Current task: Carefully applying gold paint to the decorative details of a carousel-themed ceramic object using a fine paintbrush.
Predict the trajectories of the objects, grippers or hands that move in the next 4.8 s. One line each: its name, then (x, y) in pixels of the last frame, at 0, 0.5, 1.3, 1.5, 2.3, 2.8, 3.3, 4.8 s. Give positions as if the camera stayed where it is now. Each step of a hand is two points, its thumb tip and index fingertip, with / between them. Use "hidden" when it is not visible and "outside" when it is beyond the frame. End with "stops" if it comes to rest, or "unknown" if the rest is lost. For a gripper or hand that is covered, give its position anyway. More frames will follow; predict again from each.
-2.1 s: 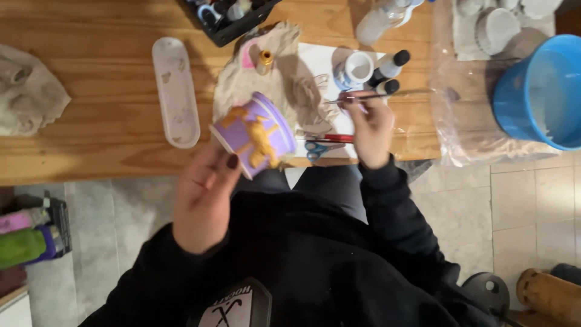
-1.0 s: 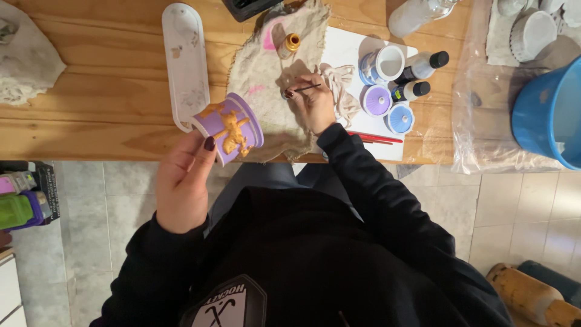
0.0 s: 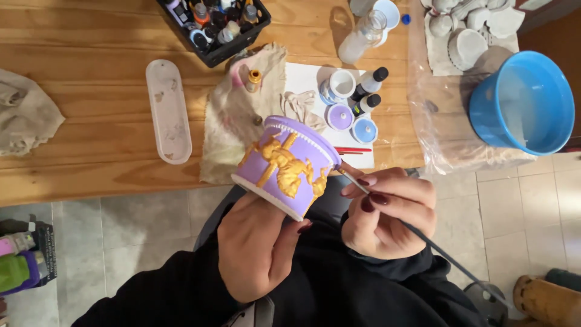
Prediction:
purple ceramic carousel pot with gold horses: (287, 167) (290, 169) (289, 169) (290, 168) (288, 166) (290, 165) (239, 148) (240, 155)
fine black-handled paintbrush: (413, 229) (410, 233) (407, 232) (407, 232) (406, 230) (405, 232) (336, 104) (335, 190)
left hand: (302, 219)/(296, 196) (305, 222)/(298, 194) (306, 221)/(299, 193) (306, 220)/(300, 195) (302, 219)/(296, 194) (306, 218)/(296, 196) (208, 175)/(221, 146) (256, 198)/(258, 178)
right hand: (367, 199)/(385, 196) (359, 197)/(373, 197) (356, 198)/(370, 196) (358, 200)/(372, 198) (357, 194)/(372, 193) (349, 194)/(366, 193) (316, 113)/(315, 108) (307, 169)/(312, 168)

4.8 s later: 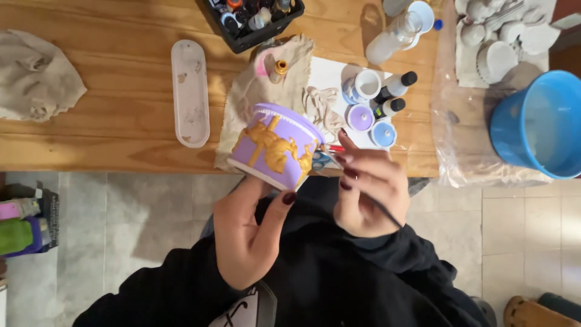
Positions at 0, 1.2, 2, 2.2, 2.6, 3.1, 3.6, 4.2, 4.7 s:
purple ceramic carousel pot with gold horses: (276, 147) (278, 162) (280, 161) (280, 161) (281, 161) (281, 162) (280, 164) (279, 159) (279, 159)
fine black-handled paintbrush: (368, 193) (371, 233) (372, 232) (373, 232) (374, 232) (373, 233) (374, 234) (371, 231) (371, 229)
left hand: (288, 192)/(290, 172) (298, 213)/(295, 194) (300, 211)/(295, 193) (300, 212)/(295, 194) (301, 210)/(295, 192) (300, 212)/(294, 194) (300, 213)/(293, 195) (296, 207)/(290, 191) (296, 207)/(288, 190)
right hand: (341, 169)/(346, 168) (341, 187)/(347, 200) (342, 186)/(347, 198) (342, 186)/(347, 196) (339, 187)/(345, 196) (343, 188)/(351, 197) (342, 189)/(352, 196) (340, 187)/(348, 196) (334, 186)/(344, 194)

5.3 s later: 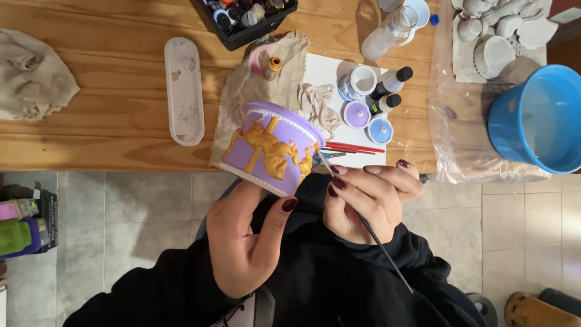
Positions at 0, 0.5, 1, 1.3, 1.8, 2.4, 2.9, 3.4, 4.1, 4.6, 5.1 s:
fine black-handled paintbrush: (364, 220) (362, 217) (399, 212) (400, 199) (381, 211) (370, 210) (367, 210) stops
left hand: (290, 197)/(283, 180) (289, 196)/(282, 180) (273, 186)/(277, 159) (285, 188)/(283, 148) (290, 190)/(293, 162) (296, 192)/(294, 164) (296, 191)/(292, 166) stops
right hand: (330, 177)/(338, 185) (329, 177)/(338, 183) (352, 175)/(364, 173) (370, 179)/(380, 172) (366, 194)/(383, 184) (346, 187)/(366, 185) (341, 187)/(358, 184) (342, 184)/(355, 183) stops

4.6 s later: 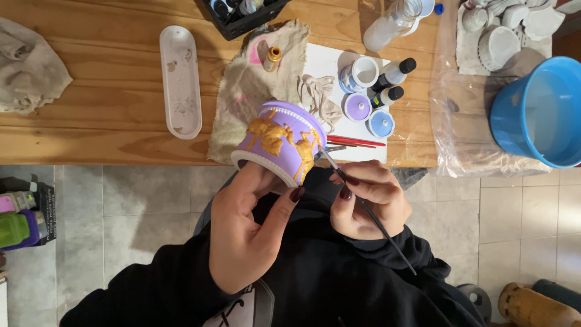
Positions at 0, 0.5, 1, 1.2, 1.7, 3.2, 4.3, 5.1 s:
purple ceramic carousel pot with gold horses: (280, 144) (280, 143) (279, 143) (279, 143) (278, 143) (296, 127) (227, 143) (239, 143)
fine black-handled paintbrush: (368, 210) (368, 211) (367, 211) (367, 212) (367, 212) (358, 160) (365, 88) (293, 105)
left hand: (297, 190)/(294, 165) (298, 190)/(295, 168) (296, 189)/(294, 167) (297, 190)/(295, 166) (295, 189)/(294, 165) (294, 166)/(288, 118) (234, 177)/(199, 131) (252, 160)/(225, 129)
right hand: (345, 182)/(359, 182) (342, 183)/(357, 181) (342, 184)/(357, 182) (342, 185)/(358, 183) (343, 183)/(356, 182) (300, 187)/(365, 116) (350, 98)/(343, 82) (287, 112)/(288, 109)

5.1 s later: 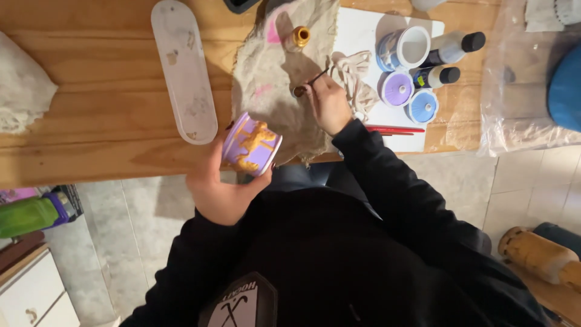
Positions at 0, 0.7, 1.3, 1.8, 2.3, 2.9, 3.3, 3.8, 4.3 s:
purple ceramic carousel pot with gold horses: (251, 145) (293, 172) (433, 298) (445, 313) (448, 321) (450, 323) (446, 320) (441, 317) (439, 314)
fine black-handled paintbrush: (314, 79) (391, 80) outside outside outside outside outside outside outside
left hand: (267, 164)/(233, 129) (303, 194)/(267, 147) (413, 314)/(425, 300) outside/(439, 320) outside outside outside outside/(433, 322) outside/(426, 315)
right hand: (307, 87)/(307, 83) (374, 84)/(371, 74) outside outside outside outside outside outside outside

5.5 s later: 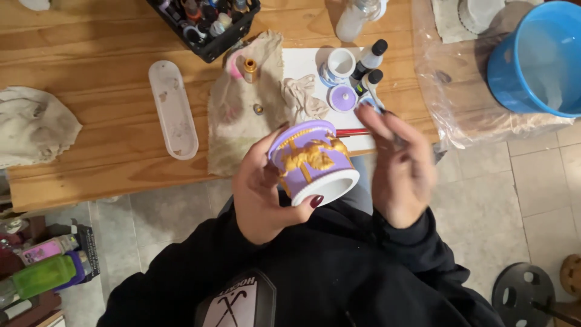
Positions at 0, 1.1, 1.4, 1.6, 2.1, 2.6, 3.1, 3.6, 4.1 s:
purple ceramic carousel pot with gold horses: (313, 163) (237, 161) (239, 160) (245, 161) (284, 150) (315, 169) stops
fine black-handled paintbrush: (390, 129) (281, 114) (278, 114) (280, 111) (378, 159) (399, 238) (401, 242) stops
left hand: (317, 199)/(288, 129) (246, 173)/(227, 153) (250, 170)/(229, 147) (254, 177)/(228, 148) (295, 177)/(259, 129) (329, 206)/(294, 151) stops
right hand: (396, 159)/(394, 117) (275, 120)/(274, 117) (273, 121)/(273, 119) (278, 116)/(276, 114) (334, 145)/(346, 141) (354, 195)/(374, 208) (350, 200)/(370, 211) (352, 197)/(370, 205) (348, 200)/(364, 208)

